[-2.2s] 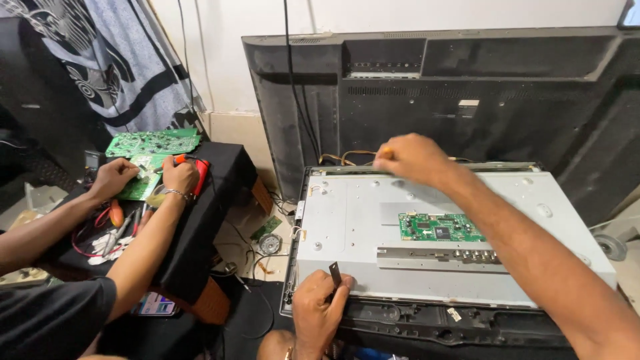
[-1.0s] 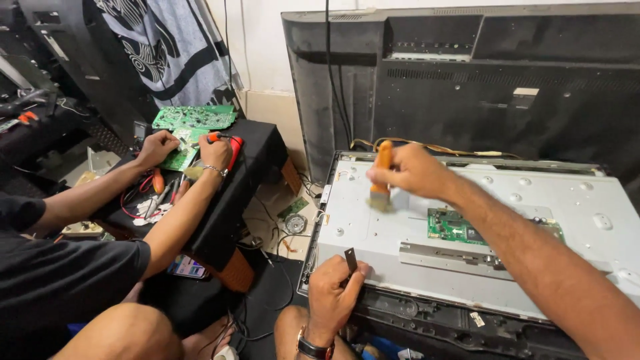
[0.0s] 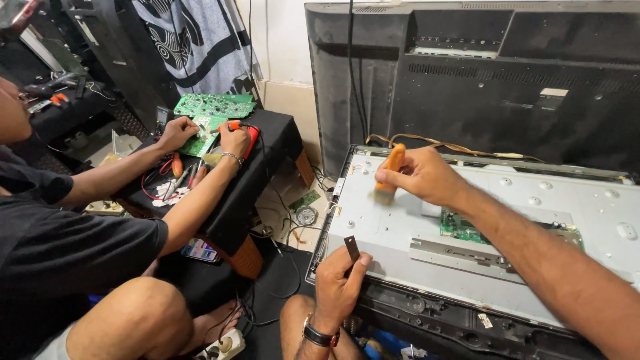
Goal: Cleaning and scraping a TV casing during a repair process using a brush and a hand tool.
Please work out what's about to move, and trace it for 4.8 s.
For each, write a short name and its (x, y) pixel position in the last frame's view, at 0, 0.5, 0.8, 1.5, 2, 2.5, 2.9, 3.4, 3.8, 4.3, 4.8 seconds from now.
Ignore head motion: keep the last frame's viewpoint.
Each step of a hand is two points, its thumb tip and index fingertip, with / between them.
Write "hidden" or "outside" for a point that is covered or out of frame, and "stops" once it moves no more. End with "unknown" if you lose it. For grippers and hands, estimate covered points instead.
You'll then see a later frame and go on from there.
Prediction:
orange-handled paintbrush: (389, 174) (393, 168) (383, 208) (420, 158) (421, 167) stops
flat metal scraper blade: (352, 249) (350, 251) (349, 252) (346, 253) (331, 253) (325, 253) (331, 241) (344, 245) (340, 245) (352, 250) (342, 247)
left hand: (366, 259)/(368, 263) (364, 259)/(368, 260) (364, 257)/(367, 260) (362, 260)/(367, 260) (344, 253)/(360, 264) (341, 251)/(344, 239) (343, 240)/(345, 235) (356, 234)/(359, 257) (353, 240)/(359, 265) (361, 242)/(365, 269) (354, 244)/(357, 269)
right hand: (380, 184)/(378, 184) (381, 182)/(378, 180) (374, 203)/(371, 209) (403, 148)/(401, 157) (399, 159)/(413, 175) (397, 157)/(411, 174) (397, 156)/(411, 175) (397, 156)/(407, 171) (399, 160)/(407, 174) stops

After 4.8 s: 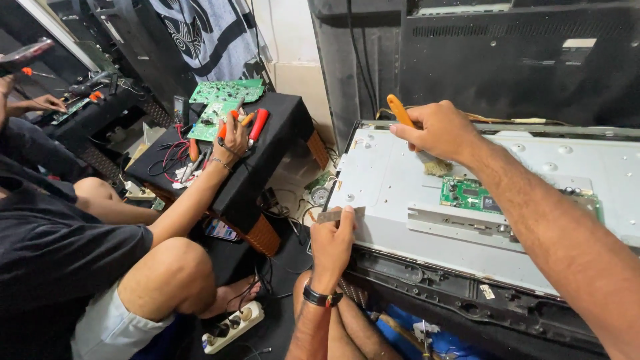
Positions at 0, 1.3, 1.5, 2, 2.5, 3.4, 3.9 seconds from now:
flat metal scraper blade: (340, 214) (350, 212) (349, 211) (351, 210) (352, 210) (364, 212) (354, 214)
left hand: (351, 211)/(356, 235) (358, 207)/(359, 234) (357, 207)/(358, 234) (364, 205)/(364, 236) (363, 206)/(364, 236) (371, 208)/(371, 241) (368, 210)/(370, 244)

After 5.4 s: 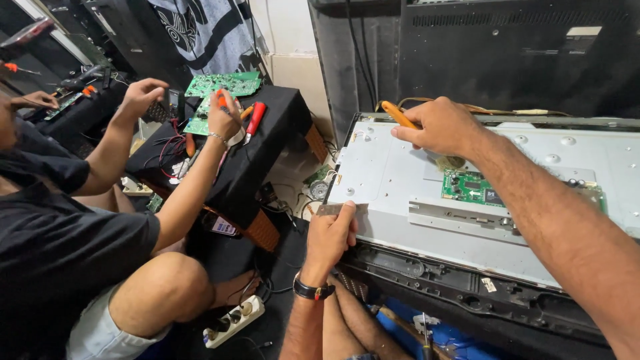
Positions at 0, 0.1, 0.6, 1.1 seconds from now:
flat metal scraper blade: (342, 209) (344, 210) (377, 215) (348, 214)
left hand: (351, 206)/(356, 237) (354, 204)/(357, 236) (384, 209)/(383, 247) (356, 208)/(361, 240)

